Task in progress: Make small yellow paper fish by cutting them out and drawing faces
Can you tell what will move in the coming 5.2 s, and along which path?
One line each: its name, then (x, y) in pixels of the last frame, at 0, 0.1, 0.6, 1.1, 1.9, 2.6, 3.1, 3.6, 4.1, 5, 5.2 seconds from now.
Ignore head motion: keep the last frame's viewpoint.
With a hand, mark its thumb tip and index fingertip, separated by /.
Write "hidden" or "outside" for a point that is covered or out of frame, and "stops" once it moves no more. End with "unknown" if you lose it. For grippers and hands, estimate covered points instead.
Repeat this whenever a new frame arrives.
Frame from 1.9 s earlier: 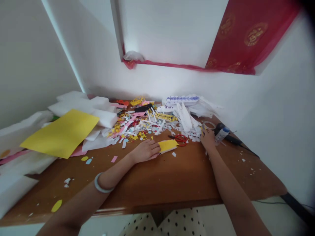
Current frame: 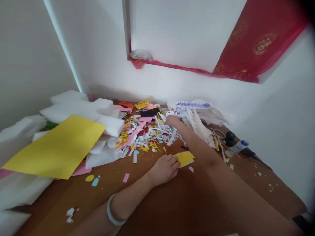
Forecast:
white marker pen: hidden hidden (203, 145) (198, 150) (212, 153) (208, 155) (194, 153) (193, 152) stops
left hand: (178, 169)/(178, 166) (178, 169)/(178, 166) (176, 170)/(178, 165) (166, 159)/(165, 162) (170, 167)/(172, 162) (173, 172)/(177, 163) (172, 171)/(169, 171) (171, 169)/(168, 171) (170, 167)/(170, 170) stops

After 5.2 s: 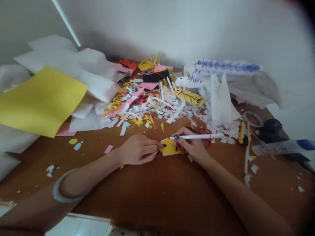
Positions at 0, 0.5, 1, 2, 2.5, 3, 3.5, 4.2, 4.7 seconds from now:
right hand: (175, 137)/(174, 138) (173, 140)/(175, 141) (174, 139)/(175, 140) (174, 140)/(174, 140) (174, 141)/(174, 140) (174, 140)/(175, 140) (175, 142)/(177, 143) (175, 144)/(177, 145) (176, 147)/(178, 147)

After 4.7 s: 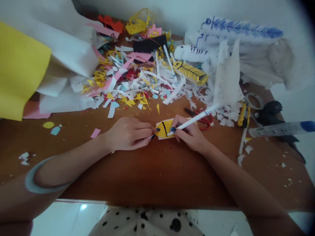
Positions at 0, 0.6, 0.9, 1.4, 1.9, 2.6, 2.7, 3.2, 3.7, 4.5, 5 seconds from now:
white marker pen: (194, 120) (192, 120) (192, 120) (193, 120) (194, 128) (194, 117) (196, 116) (186, 118) (184, 119) (183, 120) (186, 117)
left hand: (151, 136)/(153, 138) (151, 136)/(152, 138) (151, 137)/(154, 138) (149, 137)/(151, 139) (148, 123)/(145, 128) (155, 129)/(153, 132) stops
right hand: (172, 130)/(175, 131) (173, 132)/(174, 132) (172, 133)/(174, 133) (171, 125)/(171, 126) (172, 124)/(170, 125) (171, 124)/(171, 125) (170, 125)/(171, 127) (165, 128)/(168, 130) stops

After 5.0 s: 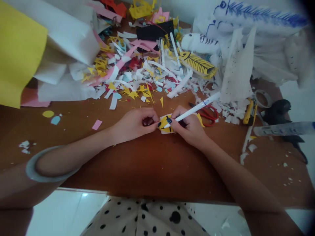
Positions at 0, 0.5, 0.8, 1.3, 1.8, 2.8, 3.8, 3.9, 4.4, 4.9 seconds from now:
white marker pen: (192, 111) (193, 113) (196, 113) (194, 113) (191, 116) (191, 114) (199, 105) (199, 106) (203, 102) (198, 106)
yellow paper fish cutout with white edge: (169, 123) (169, 124) (170, 124) (169, 124) (167, 123) (167, 123) (174, 123) stops
right hand: (168, 122)/(172, 124) (170, 122)/(170, 123) (171, 124)/(174, 123) (168, 126)/(171, 126) (166, 127)/(170, 126) (166, 126)/(169, 126) (177, 113)/(181, 116) (177, 114)/(181, 116) (193, 102)/(191, 104) (173, 114)/(177, 116)

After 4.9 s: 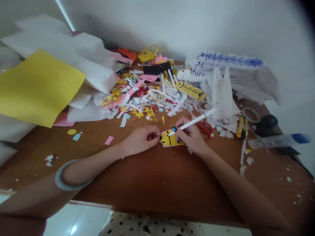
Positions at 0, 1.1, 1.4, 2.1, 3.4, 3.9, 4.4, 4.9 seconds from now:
white marker pen: (192, 123) (190, 130) (191, 129) (191, 130) (192, 130) stops
right hand: (173, 130)/(176, 132) (169, 135)/(172, 136) (171, 135)/(173, 136) (171, 134)/(172, 136) (171, 135)/(172, 136) stops

